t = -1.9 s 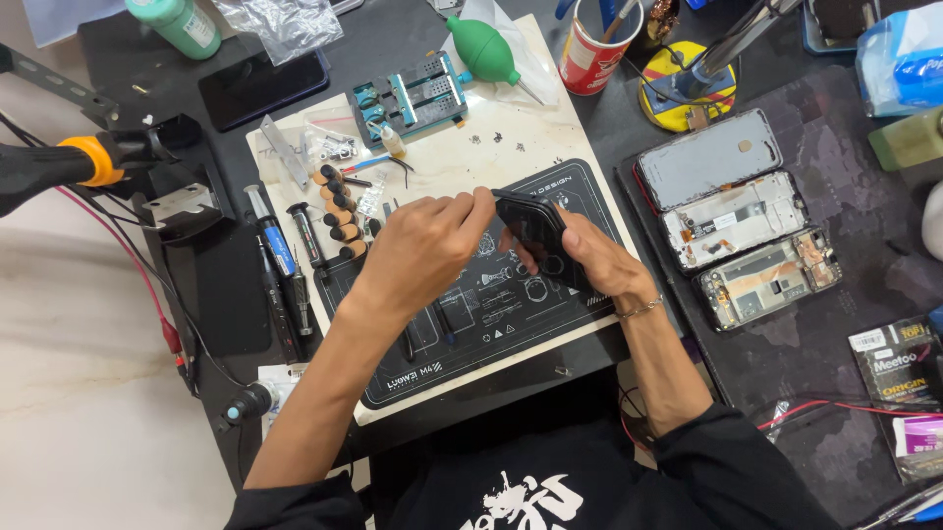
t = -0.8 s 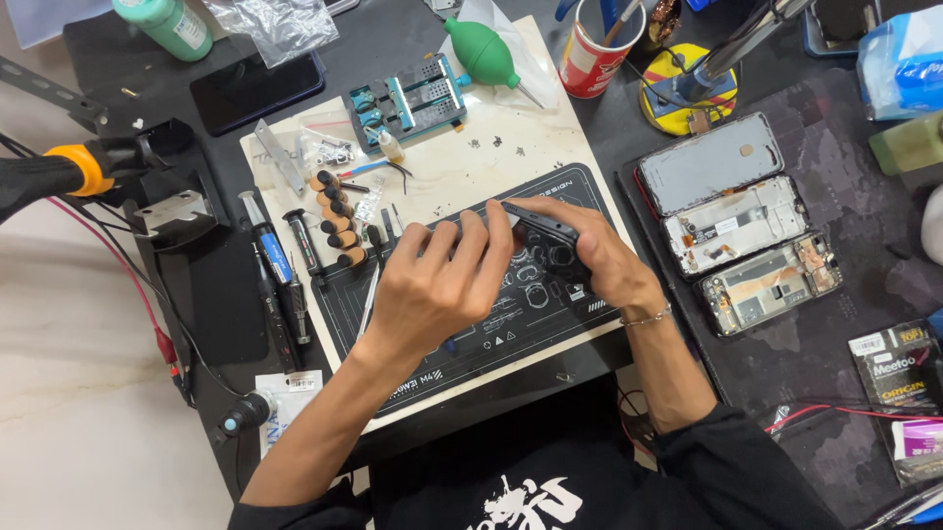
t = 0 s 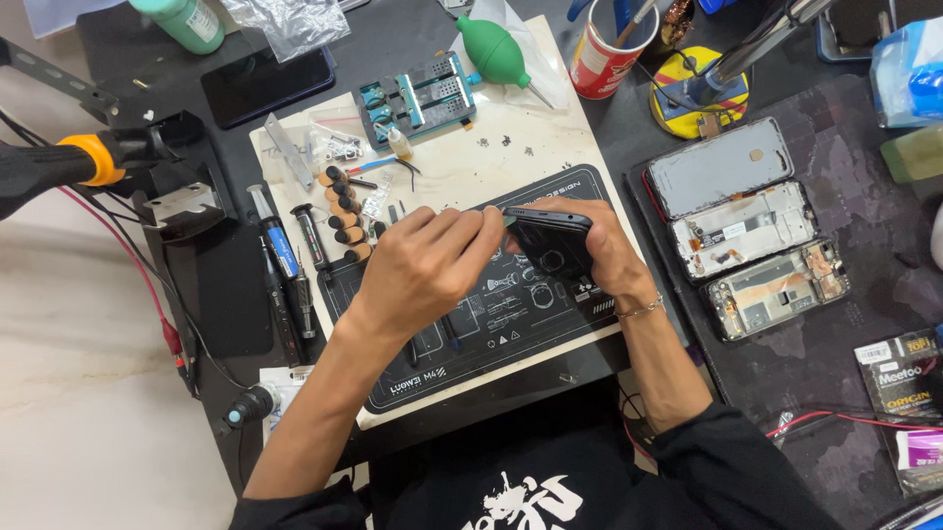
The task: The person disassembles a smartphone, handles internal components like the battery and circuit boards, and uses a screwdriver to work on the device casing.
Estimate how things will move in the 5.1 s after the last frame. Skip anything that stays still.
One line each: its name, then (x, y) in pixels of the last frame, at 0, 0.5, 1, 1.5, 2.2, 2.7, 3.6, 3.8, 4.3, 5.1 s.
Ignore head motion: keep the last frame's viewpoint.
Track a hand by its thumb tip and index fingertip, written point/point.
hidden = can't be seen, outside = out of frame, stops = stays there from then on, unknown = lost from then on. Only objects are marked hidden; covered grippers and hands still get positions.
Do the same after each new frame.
left hand: (483, 233)/(487, 210) (480, 226)/(486, 220) (483, 226)/(491, 220) (483, 232)/(489, 208) (493, 223)/(493, 210) (491, 235)/(470, 224) (483, 232)/(474, 198) (486, 230)/(478, 201) (482, 233)/(483, 197) (493, 214)/(490, 206)
right hand: (603, 232)/(518, 222) (604, 229)/(517, 231) (602, 225)/(516, 228) (597, 223)/(517, 219) (610, 214)/(532, 223) (585, 239)/(515, 234) (565, 234)/(510, 221) (573, 235)/(510, 225) (585, 231)/(516, 229) (624, 214)/(539, 209)

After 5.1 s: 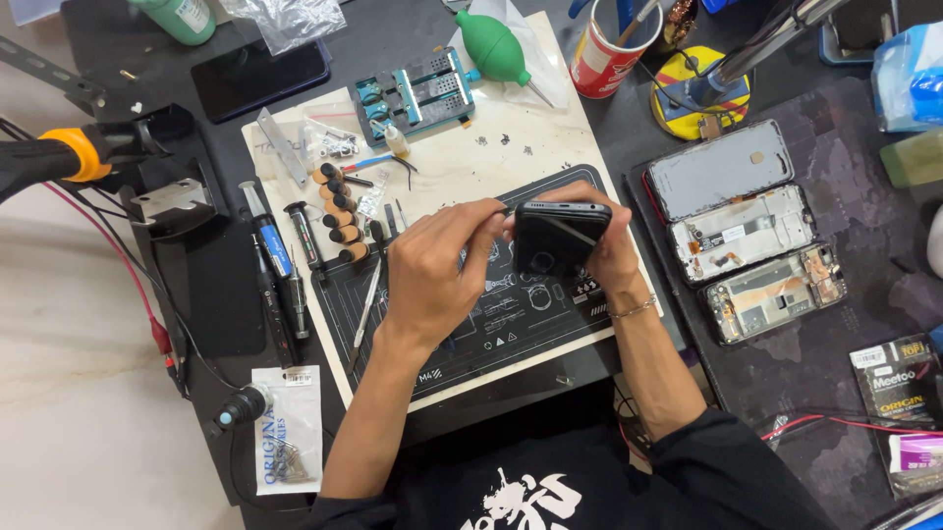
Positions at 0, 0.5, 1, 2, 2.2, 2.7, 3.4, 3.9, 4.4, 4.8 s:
left hand: (500, 217)/(496, 208) (510, 226)/(506, 217) (493, 236)/(503, 215) (510, 224)/(510, 216) (508, 229)/(513, 202) (513, 215)/(513, 207) (515, 215)/(512, 203) (514, 218)/(509, 211) (515, 212)/(512, 205) (517, 209)/(513, 196)
right hand: (631, 218)/(544, 211) (627, 201)/(558, 205) (629, 201)/(558, 207) (625, 202)/(557, 206) (638, 211)/(560, 207) (634, 208)/(561, 210) (633, 213)/(564, 211) (629, 213)/(562, 209) (632, 214)/(565, 210) (633, 211)/(569, 203)

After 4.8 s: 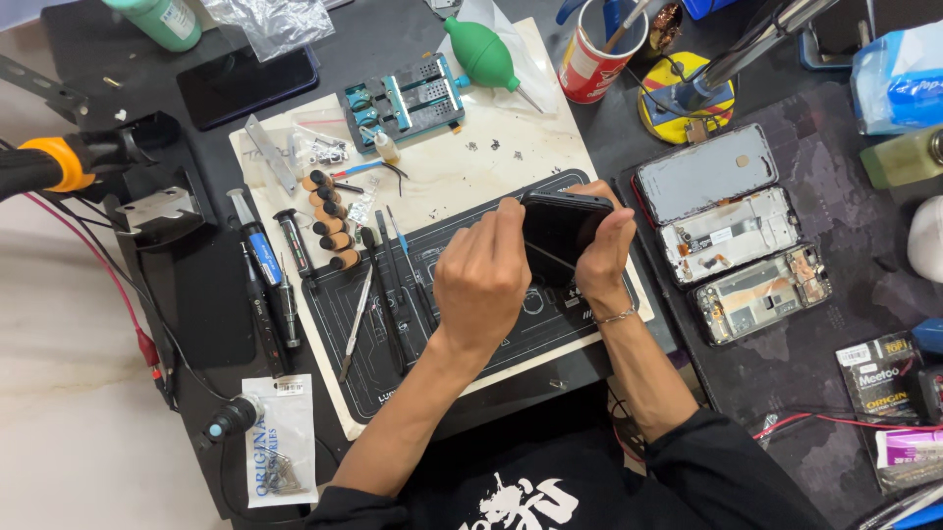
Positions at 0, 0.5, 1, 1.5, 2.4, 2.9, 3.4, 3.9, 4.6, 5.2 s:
black smartphone: (560, 236) (552, 237) (551, 236) (549, 242) (554, 245) (555, 247) (556, 246) (554, 244) (550, 249) (548, 258)
left hand: (514, 215)/(510, 202) (511, 222)/(504, 222) (498, 233)/(500, 215) (508, 217)/(508, 213) (491, 230)/(499, 216) (503, 234)/(505, 228) (500, 231)/(501, 215) (494, 236)/(499, 213) (480, 235)/(493, 234) (478, 247)/(484, 231)
right hand: (629, 215)/(564, 207) (621, 219)/(558, 204) (614, 222)/(555, 201) (620, 215)/(554, 210) (628, 219)/(554, 219) (631, 226)/(555, 228) (623, 232)/(549, 223) (617, 235)/(547, 219) (625, 226)/(541, 228) (606, 257)/(530, 233)

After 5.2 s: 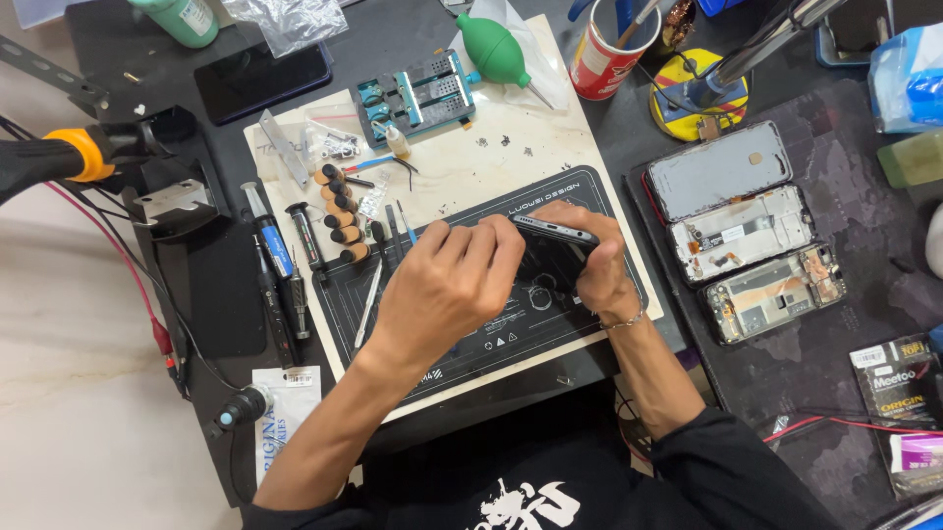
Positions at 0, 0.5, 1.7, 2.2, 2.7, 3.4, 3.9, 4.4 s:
black smartphone: (553, 253) (544, 244) (525, 250) (522, 239) (520, 241) (529, 242) (524, 244) (548, 231)
left hand: (482, 241)/(488, 224) (469, 226)/(476, 212) (454, 249)/(461, 213) (464, 225)/(456, 203) (450, 230)/(454, 199) (473, 225)/(472, 201) (450, 218)/(461, 205) (434, 217)/(432, 205)
right hand: (611, 251)/(535, 228) (593, 224)/(519, 217) (562, 247)/(497, 228) (566, 233)/(498, 213) (555, 237)/(495, 215) (576, 224)/(504, 223) (579, 231)/(504, 224) (612, 190)/(510, 192)

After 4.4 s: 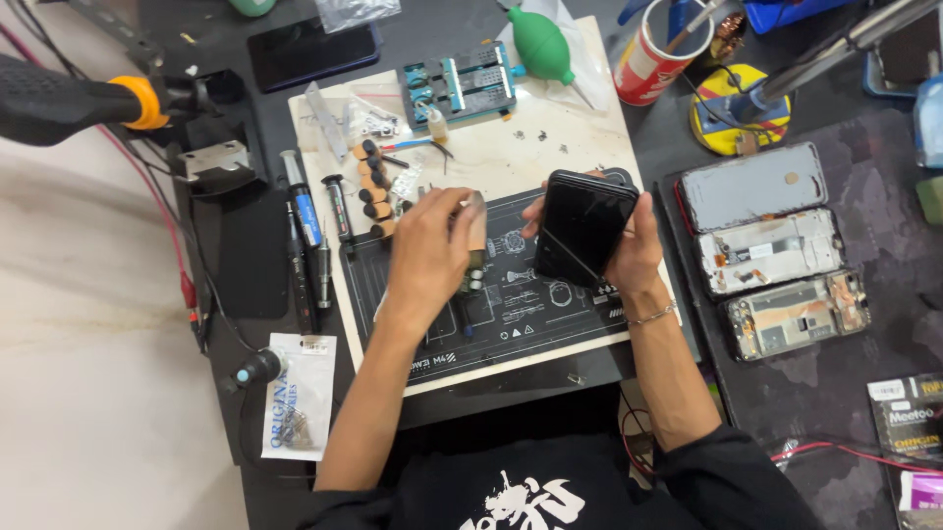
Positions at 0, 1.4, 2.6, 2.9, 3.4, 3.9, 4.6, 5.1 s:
flat metal pry blade with dark handle: (476, 247) (493, 263) stops
silver craft knife: hidden (400, 254) (421, 192) (437, 191) (440, 181) (450, 176) (452, 164) (470, 222)
left hand: (473, 202)/(471, 191) (400, 264)/(389, 262) (475, 196)/(474, 180) (485, 196)/(483, 184) (501, 194)/(491, 174) (517, 182)/(507, 173) (518, 171)/(503, 167) (540, 202)/(541, 191)
right hand: (654, 190)/(548, 186) (643, 205)/(543, 197) (653, 215)/(552, 210) (650, 214)/(551, 208) (659, 205)/(558, 206) (655, 189)/(551, 197) (649, 169)/(546, 186) (643, 177)/(549, 182)

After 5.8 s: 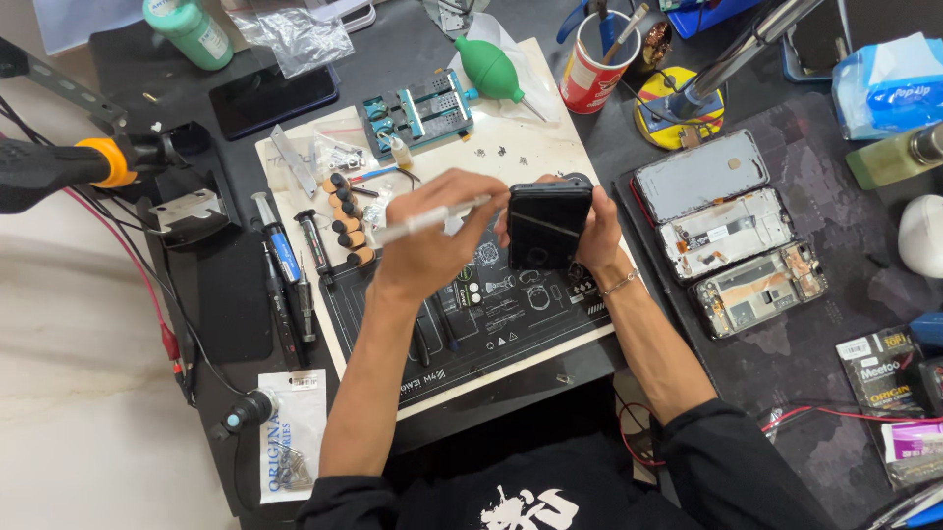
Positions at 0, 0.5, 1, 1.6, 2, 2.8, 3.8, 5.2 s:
silver craft knife: (433, 218) (408, 204) (406, 183) (401, 231) (404, 243) (487, 321) (481, 321) (422, 301)
left hand: (499, 200)/(499, 190) (499, 201)/(496, 194) (497, 202)/(496, 194) (500, 221)/(494, 210) (500, 229)/(498, 216) (502, 231)/(508, 221) (505, 230)/(510, 223) (498, 237)/(498, 227)
right hand: (603, 185)/(520, 206) (604, 190)/(518, 212) (601, 189)/(521, 207) (600, 211)/(518, 228) (601, 216)/(516, 231) (592, 226)/(513, 229) stops

